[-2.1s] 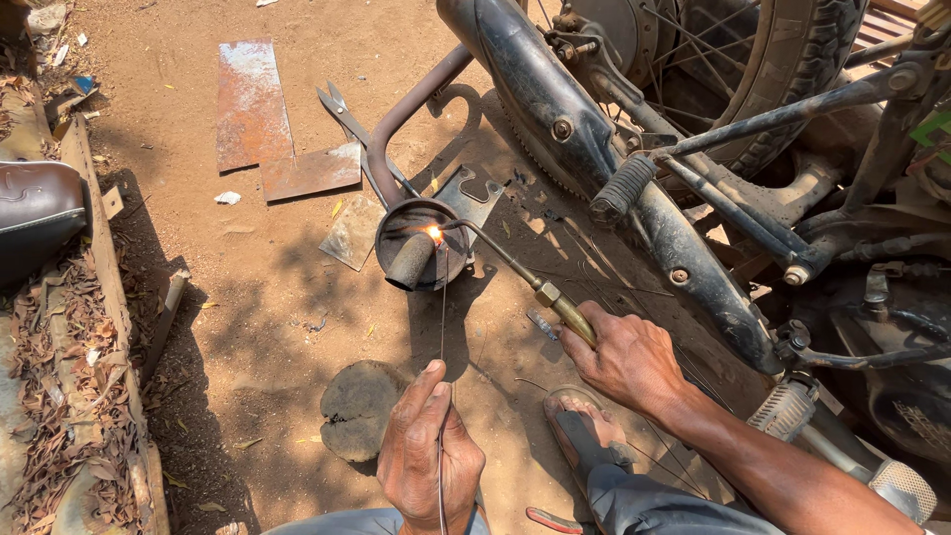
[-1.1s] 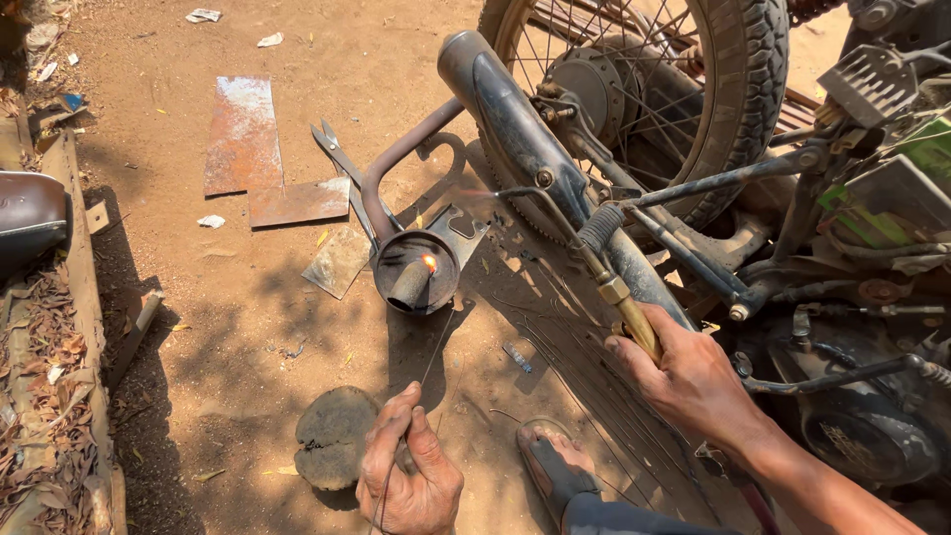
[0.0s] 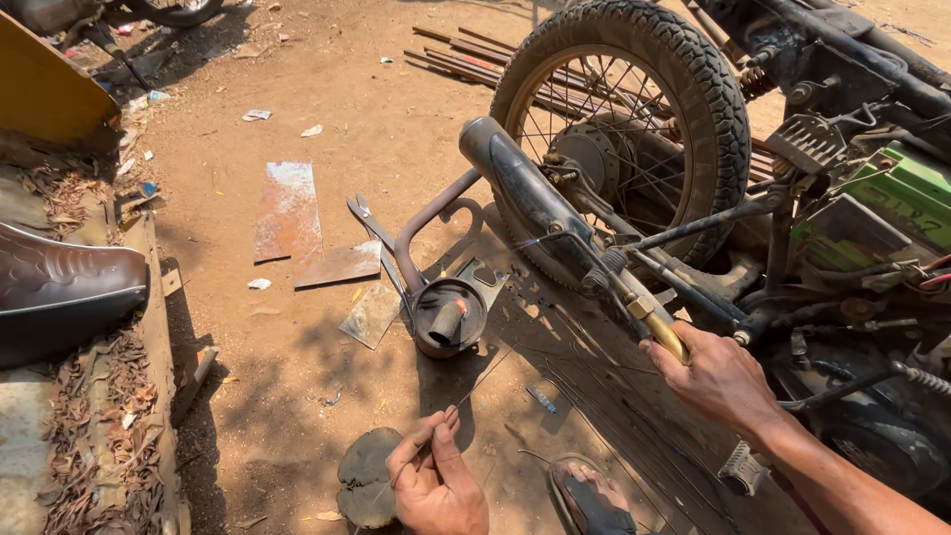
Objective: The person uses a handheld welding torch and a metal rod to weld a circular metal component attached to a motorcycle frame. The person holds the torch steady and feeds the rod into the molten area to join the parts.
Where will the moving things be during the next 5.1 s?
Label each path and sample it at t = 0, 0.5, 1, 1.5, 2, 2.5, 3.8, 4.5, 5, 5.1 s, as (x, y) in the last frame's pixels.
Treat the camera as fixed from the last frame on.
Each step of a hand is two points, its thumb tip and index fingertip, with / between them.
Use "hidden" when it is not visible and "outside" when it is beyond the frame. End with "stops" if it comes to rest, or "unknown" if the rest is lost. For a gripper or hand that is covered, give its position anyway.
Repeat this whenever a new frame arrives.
brass welding torch: (643, 306) (608, 333) (607, 319) (607, 327) (617, 314) (587, 320) (552, 334) stops
thin metal filler rod: (441, 424) (402, 460) (464, 504) (462, 472) (459, 438) (410, 453) (428, 435) stops
left hand: (443, 442)/(428, 437) (415, 448)/(403, 445) (495, 484)/(499, 469) (503, 476)/(503, 468) (455, 441)/(457, 430) (436, 441)/(420, 437) (440, 427)/(423, 431) stops
right hand: (654, 358)/(665, 357) (603, 371)/(622, 378) (613, 355)/(626, 365) (616, 361)/(634, 370) (628, 350)/(639, 347) (603, 360)/(615, 352) (573, 375)/(589, 375) stops

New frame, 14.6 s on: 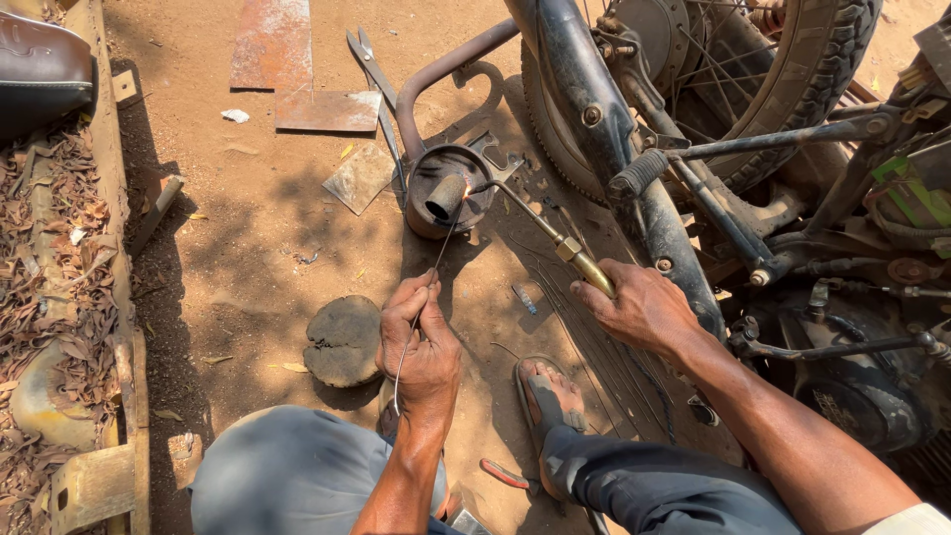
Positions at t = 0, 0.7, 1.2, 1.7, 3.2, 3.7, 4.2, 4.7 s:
thin metal filler rod: (423, 299) (422, 298) (423, 297) (422, 299) (420, 295) (414, 304) (404, 303) (406, 297)

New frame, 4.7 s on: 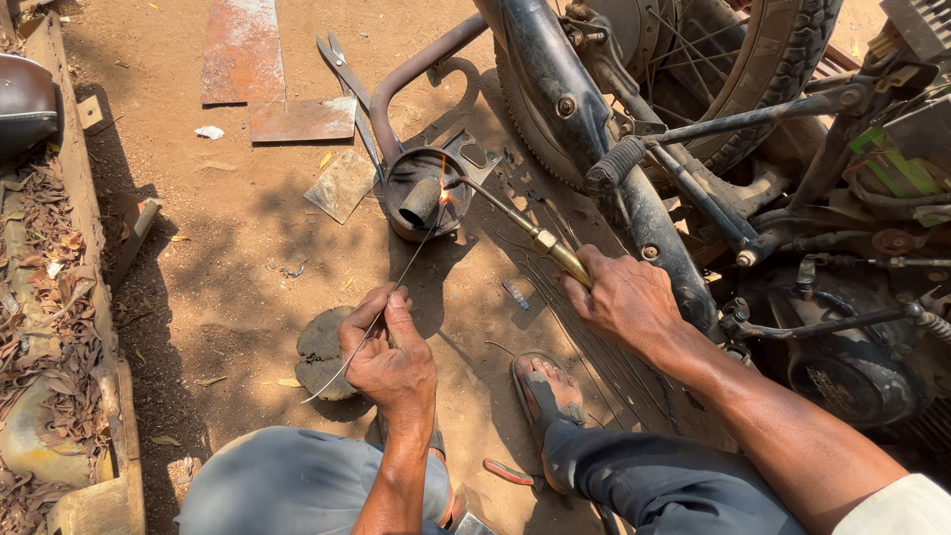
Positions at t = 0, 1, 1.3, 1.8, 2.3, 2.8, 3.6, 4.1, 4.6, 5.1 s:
left hand: (397, 299)/(386, 297) (393, 306)/(367, 308) (394, 306)/(370, 308) (393, 307)/(374, 309) (393, 306)/(377, 309) stops

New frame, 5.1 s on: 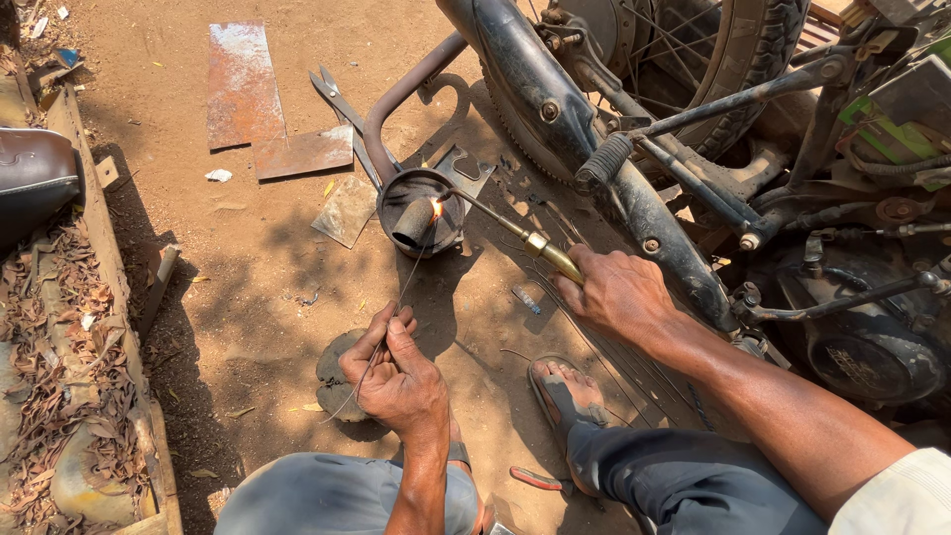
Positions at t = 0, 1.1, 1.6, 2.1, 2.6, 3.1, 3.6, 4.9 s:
brass welding torch: (535, 244) (549, 248) (548, 246) (547, 247) (548, 249) (552, 247) (553, 250) (570, 235)
right hand: (559, 284)/(572, 273) (566, 290)/(582, 282) (568, 288)/(583, 286) (565, 289)/(582, 284) (563, 289)/(581, 281) (567, 288)/(585, 283) (564, 289)/(586, 286) (577, 275)/(599, 285)

